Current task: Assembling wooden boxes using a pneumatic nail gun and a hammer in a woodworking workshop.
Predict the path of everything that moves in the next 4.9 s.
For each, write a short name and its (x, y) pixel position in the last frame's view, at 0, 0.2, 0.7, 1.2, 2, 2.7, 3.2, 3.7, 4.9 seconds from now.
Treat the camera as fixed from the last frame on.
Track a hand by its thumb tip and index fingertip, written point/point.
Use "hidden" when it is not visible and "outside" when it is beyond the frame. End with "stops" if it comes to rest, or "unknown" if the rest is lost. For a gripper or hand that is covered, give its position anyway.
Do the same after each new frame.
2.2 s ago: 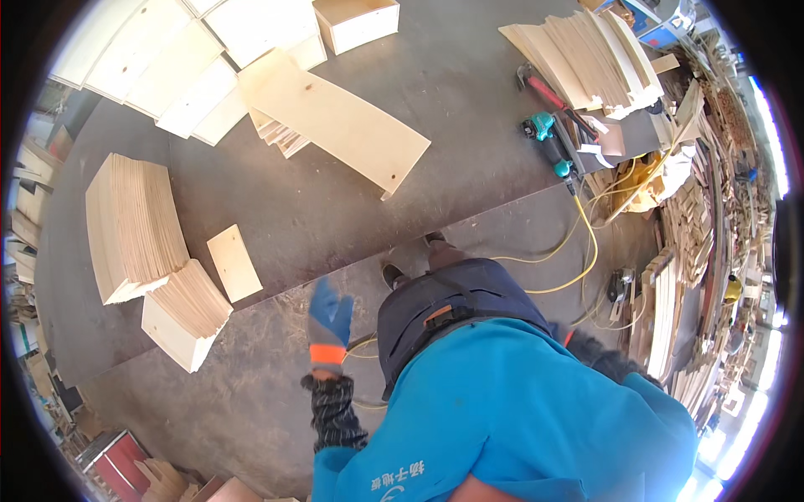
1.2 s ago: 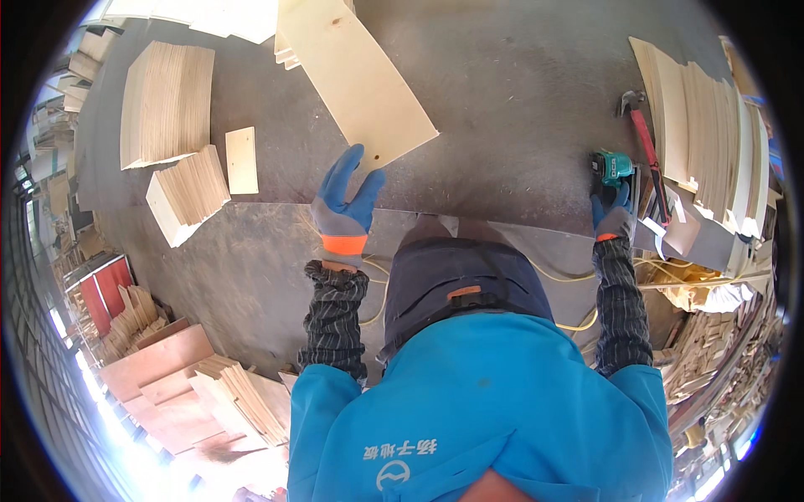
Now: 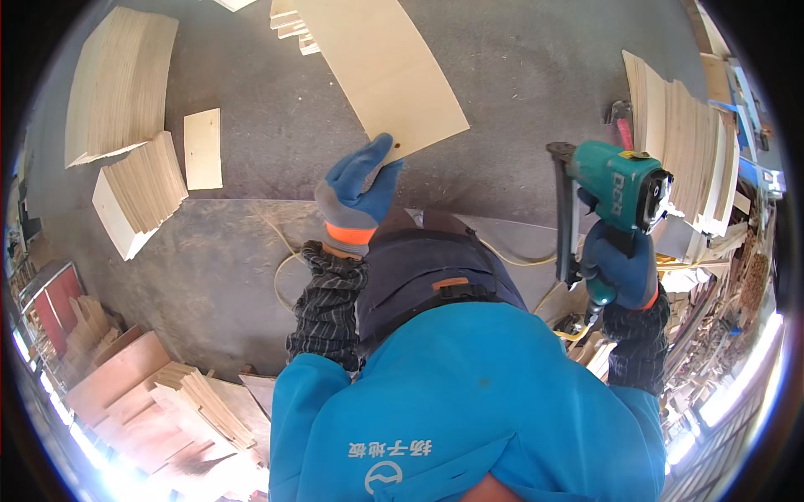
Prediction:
teal pneumatic nail gun: (608, 201) (553, 204) (436, 194) (441, 192) (433, 194) (492, 190) (574, 199) (576, 209) (547, 149)
long knotted plywood board with end piece: (389, 65) (390, 70) (388, 72) (392, 75) (390, 73) (391, 76) (369, 35) (363, 21) (356, 19)
left hand: (396, 162)/(388, 138) (399, 165)/(390, 142) (401, 168)/(396, 141) (406, 166)/(399, 138) (409, 168)/(401, 139) (410, 166)/(399, 138) (459, 147)/(467, 85) (443, 123)/(442, 102) (442, 125)/(440, 117)
right hand: (595, 248)/(594, 239) (551, 265)/(547, 247) (473, 247)/(472, 239) (469, 244)/(459, 202) (471, 243)/(452, 209) (514, 243)/(502, 201) (559, 229)/(559, 231) (555, 241)/(553, 240) (535, 209)/(526, 204)

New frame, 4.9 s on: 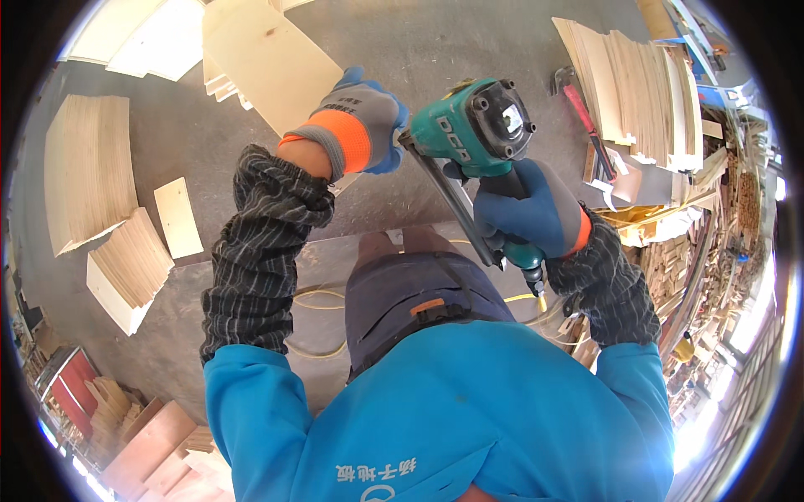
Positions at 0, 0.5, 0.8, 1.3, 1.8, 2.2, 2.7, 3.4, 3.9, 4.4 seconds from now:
teal pneumatic nail gun: (470, 144) (457, 142) (455, 142) (488, 150) (449, 159) (448, 160) (448, 158) (425, 174) (428, 174) (534, 147)
long knotted plywood board with end piece: (279, 69) (277, 73) (281, 76) (315, 103) (320, 100) (323, 101) (326, 103) (330, 104) (328, 105) (337, 86)
left hand: (384, 147)/(381, 140) (386, 149)/(382, 142) (381, 147)/(382, 142) (332, 109)/(286, 45) (334, 144)/(341, 138) (336, 143)/(346, 137) (337, 142)/(349, 136) (339, 141)/(348, 135) (338, 143)/(347, 135) (348, 178)/(352, 159)
right hand: (482, 205)/(475, 201) (470, 206)/(464, 203) (469, 205)/(462, 198) (499, 213)/(486, 207) (465, 215)/(445, 194) (464, 214)/(445, 192) (464, 211)/(445, 191) (445, 225)/(428, 205) (448, 225)/(432, 207) (543, 166)/(551, 139)

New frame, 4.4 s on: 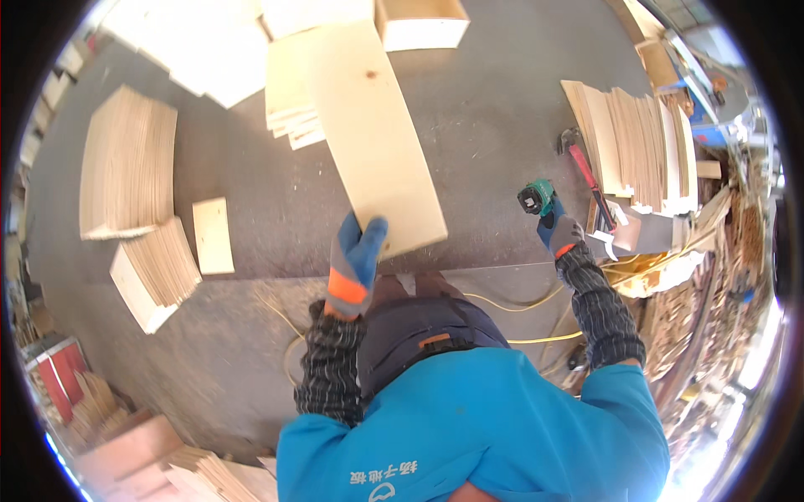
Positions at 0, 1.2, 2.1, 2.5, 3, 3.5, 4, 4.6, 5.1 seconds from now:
teal pneumatic nail gun: (539, 201) (569, 202) stops
long knotted plywood board with end piece: (377, 141) (549, 148) (527, 141) (512, 124) (500, 129) (497, 130) (504, 135) (508, 140) (508, 140)
small plywood end panel: (212, 236) (212, 236) (287, 231) (472, 201) (484, 211) hidden hidden hidden hidden
left hand: (381, 219)/(384, 204) (284, 216)/(251, 214) (273, 241)/(269, 229) (448, 203)/(450, 200) (463, 206)/(467, 203) (466, 211)/(468, 200) (466, 211)/(471, 189) (476, 212)/(483, 195) (472, 211)/(483, 196)
right hand: (547, 218)/(554, 193) (588, 226)/(579, 214) (546, 221)/(538, 206) (520, 190)/(516, 188) (515, 201)/(520, 197) (522, 211)/(531, 192) (528, 221)/(531, 200) (530, 225)/(527, 205) (531, 227)/(529, 204)

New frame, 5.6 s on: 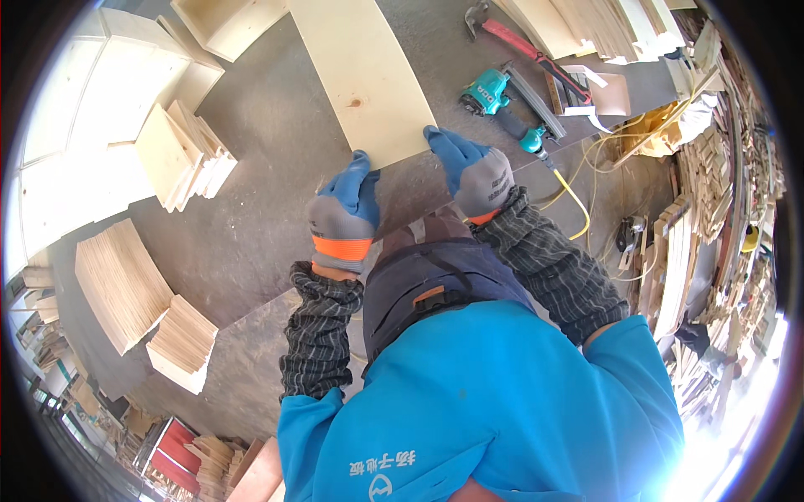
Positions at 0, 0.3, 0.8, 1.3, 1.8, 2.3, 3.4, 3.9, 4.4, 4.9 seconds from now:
teal pneumatic nail gun: (501, 102) (501, 102) (501, 102) (497, 95) (500, 96) (515, 148) (492, 160) (543, 161) (493, 173) (434, 177)
left hand: (365, 177)/(369, 158) (367, 173)/(369, 156) (415, 162)/(404, 135) (412, 159)/(413, 143) (412, 156)/(410, 145) (416, 157)/(414, 145) (420, 159)/(417, 147) (420, 167)/(412, 144) (382, 175)/(369, 150) (381, 173)/(372, 153)
right hand: (450, 162)/(435, 131) (450, 162)/(436, 130) (455, 164)/(436, 133) (516, 121)/(529, 90) (510, 127)/(517, 103) (529, 209)/(527, 215) (499, 216)/(491, 197) (548, 219)/(545, 229) (500, 229)/(500, 236) (447, 235)/(457, 227)

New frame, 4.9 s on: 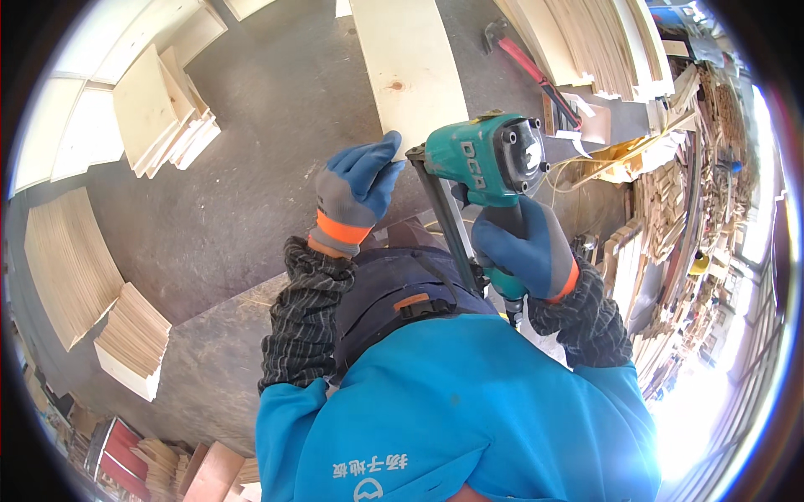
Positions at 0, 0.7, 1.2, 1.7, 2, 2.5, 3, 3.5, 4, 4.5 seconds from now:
teal pneumatic nail gun: (477, 173) (455, 177) (488, 173) (487, 174) (529, 168) (520, 168) (519, 167) (533, 126) (545, 116) (545, 116)
long knotted plywood board with end piece: (410, 65) (410, 65) (410, 65) (411, 65) (409, 66) (409, 66) (409, 66) (404, 51) (388, 42) (371, 76)
small plywood end panel: hidden hidden hidden hidden hidden hidden hidden hidden (454, 139) (436, 178)
left hand: (399, 163)/(398, 140) (400, 167)/(401, 139) (401, 161)/(400, 139) (401, 162)/(399, 140) (400, 162)/(397, 140) (399, 162)/(397, 139) (398, 161)/(396, 138) (383, 161)/(367, 128) (376, 113)/(372, 99) (373, 162)/(380, 139)
right hand: (481, 232)/(480, 226) (471, 234)/(473, 230) (499, 225)/(496, 226) (496, 226)/(492, 226) (526, 224)/(513, 214) (519, 218)/(509, 218) (518, 218)/(502, 205) (529, 152)/(537, 140) (482, 157)/(505, 119) (498, 183)/(494, 164)

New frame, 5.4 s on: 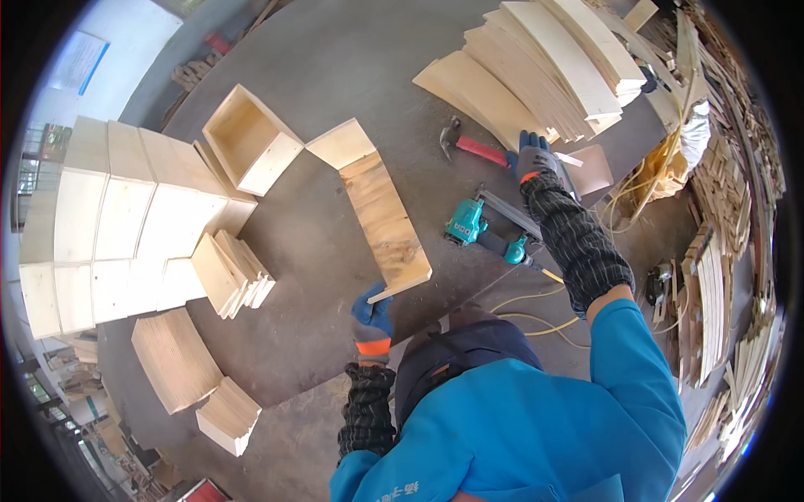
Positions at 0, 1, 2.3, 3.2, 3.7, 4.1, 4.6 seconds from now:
long knotted plywood board with end piece: (383, 220) (333, 202) hidden hidden hidden hidden hidden
small plywood end panel: (400, 287) (395, 267) (411, 260) (412, 260) (412, 261) hidden hidden
long plain plywood board: (475, 100) (355, 155) (362, 186) (366, 190) (367, 194) (359, 188) (363, 186)
left hand: (387, 295)/(382, 285) (366, 222)/(374, 200) (392, 279)/(374, 255) (390, 275)/(383, 264) (395, 282)/(382, 266) (414, 258)/(408, 244) (415, 257)/(410, 245)
right hand: (511, 155)/(529, 131) (432, 239)/(435, 216) (438, 239)/(428, 216) (448, 244)/(430, 224) (450, 243)/(431, 222) (450, 242)/(432, 225) (494, 245)/(506, 208)

